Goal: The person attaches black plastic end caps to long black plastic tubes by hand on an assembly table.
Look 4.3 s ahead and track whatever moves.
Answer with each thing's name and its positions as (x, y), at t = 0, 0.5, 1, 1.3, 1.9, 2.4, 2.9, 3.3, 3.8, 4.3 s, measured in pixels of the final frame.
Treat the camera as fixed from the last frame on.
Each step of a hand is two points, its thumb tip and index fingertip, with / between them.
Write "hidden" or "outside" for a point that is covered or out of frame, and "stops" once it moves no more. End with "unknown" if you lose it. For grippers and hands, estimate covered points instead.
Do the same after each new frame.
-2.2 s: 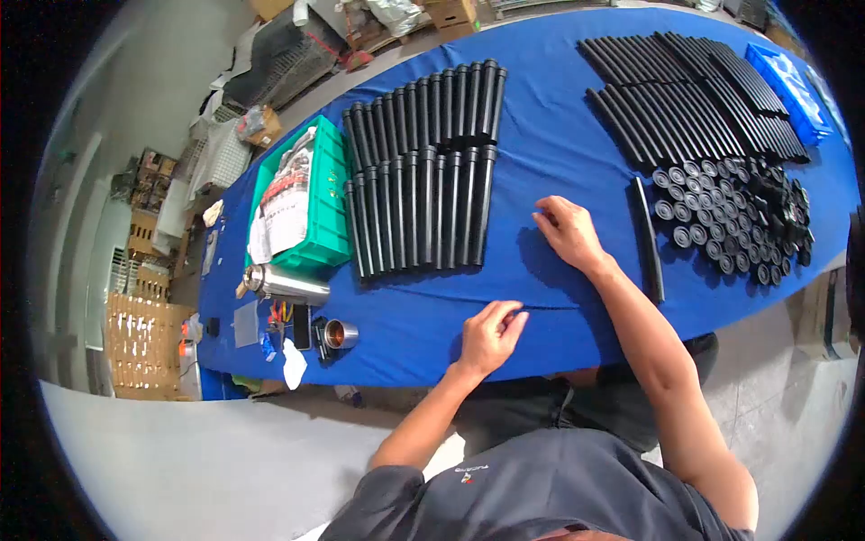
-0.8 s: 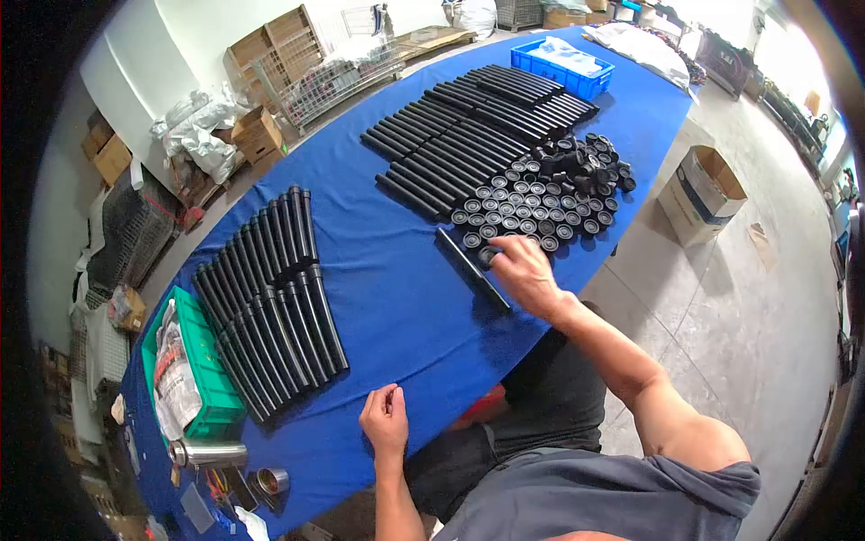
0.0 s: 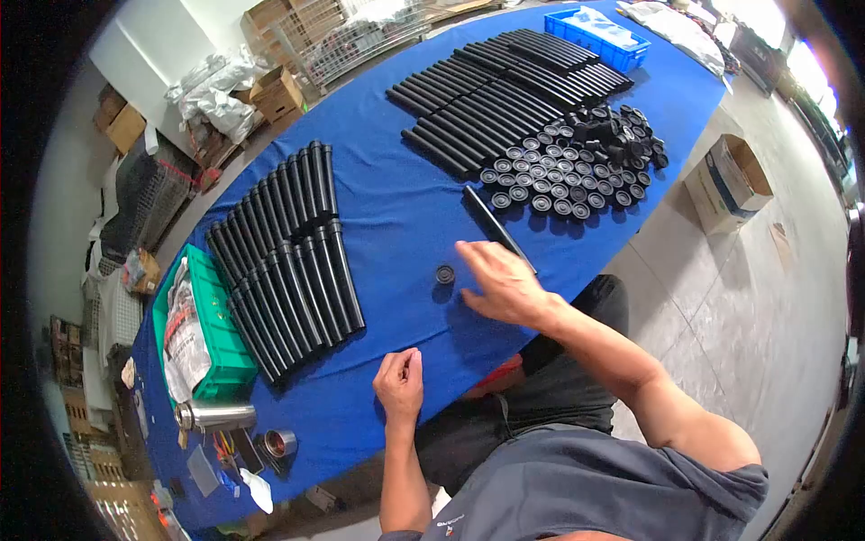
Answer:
black plastic tube: (499, 230) (499, 234) (429, 350) (416, 365) (418, 359) (431, 364) (424, 363) (405, 376) (427, 365) (431, 372)
left hand: (414, 353)/(413, 351) (414, 353)/(412, 352) (417, 373)/(387, 360) (394, 378)/(381, 363) (398, 376)/(386, 362) (421, 385)/(395, 362) (412, 380)/(402, 359) (387, 380)/(399, 372) (428, 376)/(411, 359) (428, 386)/(421, 369)
right hand: (469, 286)/(463, 244) (511, 260)/(525, 253) (463, 347)/(452, 338) (434, 375)/(420, 349) (439, 374)/(415, 350) (441, 373)/(431, 355) (445, 380)/(427, 345) (444, 376)/(422, 348) (442, 373)/(440, 351) (450, 377)/(433, 358)

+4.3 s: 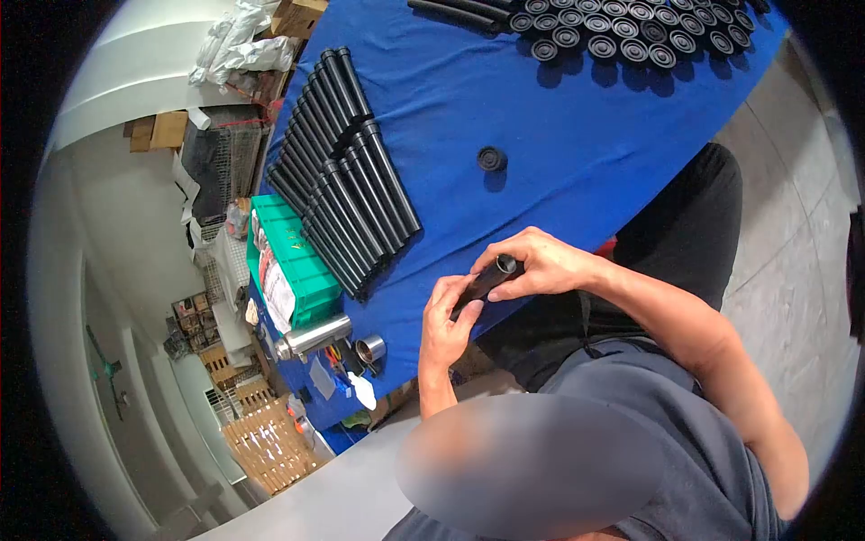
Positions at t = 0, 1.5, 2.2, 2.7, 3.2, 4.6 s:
black plastic tube: (484, 283) (481, 277) (483, 274) (481, 274) (482, 270) (462, 297)
left hand: (481, 300)/(474, 279) (479, 294)/(469, 271) (480, 294)/(469, 276) (479, 294)/(467, 279) (479, 297)/(468, 275) (461, 300)/(466, 275)

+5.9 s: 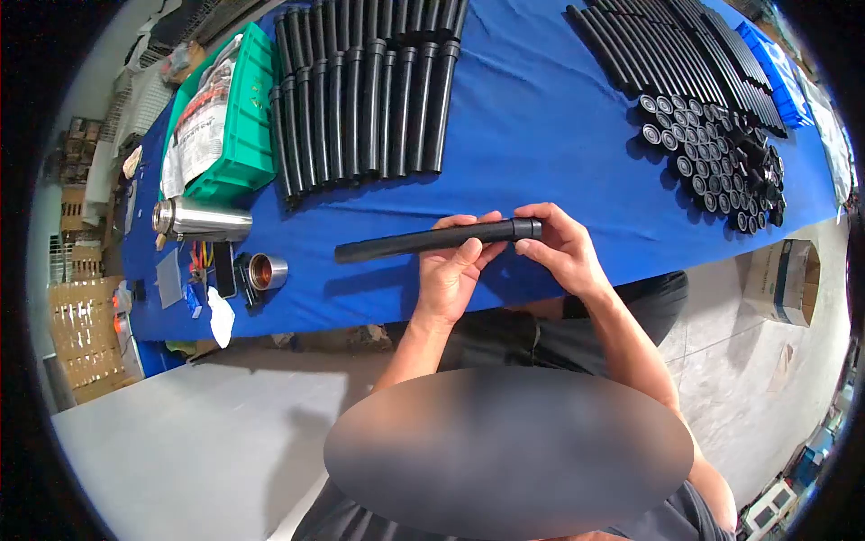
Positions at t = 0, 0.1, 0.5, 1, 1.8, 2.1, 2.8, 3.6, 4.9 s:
black plastic tube: (435, 239) (435, 240) (438, 235) (439, 234) (458, 228) (464, 231) (467, 236) stops
round black plastic end cap: (527, 230) (527, 232) (526, 234) (530, 234) (539, 232) (540, 236) (538, 251) hidden (544, 263)
left hand: (475, 241)/(471, 217) (476, 243)/(472, 218) (478, 240)/(475, 219) (482, 240)/(481, 215) (438, 234)/(442, 213) (435, 236)/(439, 214) (427, 237)/(439, 218) (435, 241)/(442, 216) (452, 249)/(453, 221)
right hand: (519, 246)/(517, 216) (520, 248)/(518, 219) (519, 247)/(518, 216) (520, 249)/(521, 221) (511, 247)/(515, 215) (517, 252)/(518, 223) (515, 263)/(519, 231) (514, 265)/(521, 236) (518, 272)/(528, 242)

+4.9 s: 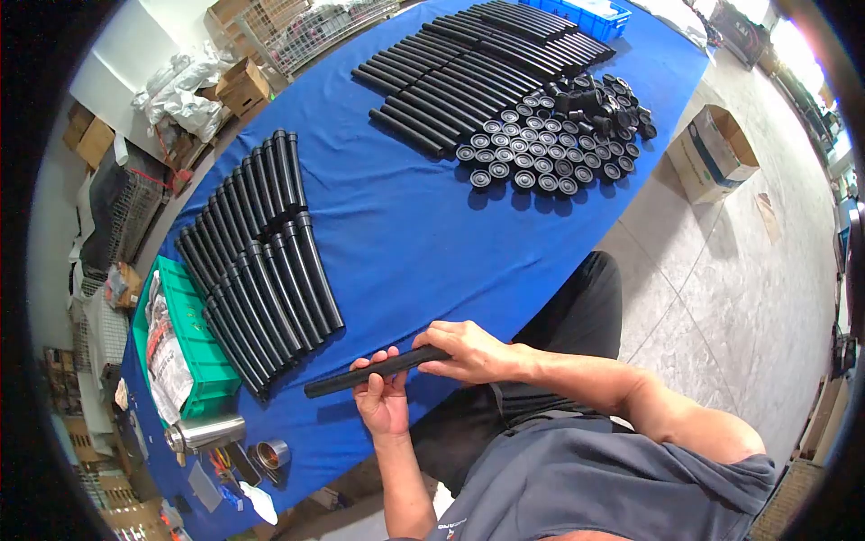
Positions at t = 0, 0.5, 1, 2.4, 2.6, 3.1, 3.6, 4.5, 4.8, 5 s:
right hand: (424, 370)/(418, 346) (428, 373)/(418, 345) (430, 377)/(419, 355) (431, 374)/(416, 351) (431, 371)/(415, 349) (434, 385)/(427, 357) (424, 376)/(420, 350) (437, 375)/(426, 344) (439, 372)/(431, 348) (437, 368)/(429, 342)

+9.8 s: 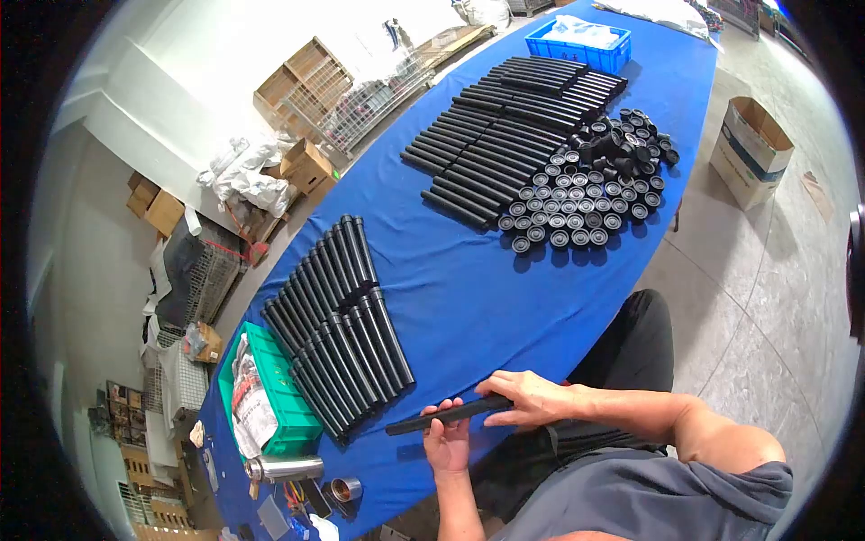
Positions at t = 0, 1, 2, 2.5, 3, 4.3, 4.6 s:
black plastic tube: (449, 415) (461, 403) (282, 311) (282, 309) hidden hidden hidden
round black plastic end cap: (501, 402) (511, 351) (273, 286) (275, 293) hidden hidden hidden
left hand: (435, 423)/(430, 407) (398, 446)/(415, 422) (290, 320)/(276, 315) (291, 315)/(281, 315) (288, 298)/(275, 303) (436, 309)/(438, 325) (437, 309)/(437, 324)
right hand: (491, 418)/(484, 394) (497, 372)/(497, 354) (417, 298)/(422, 290) (416, 298)/(423, 292) (417, 300)/(425, 295) (468, 239)/(471, 215) (470, 226)/(471, 201)

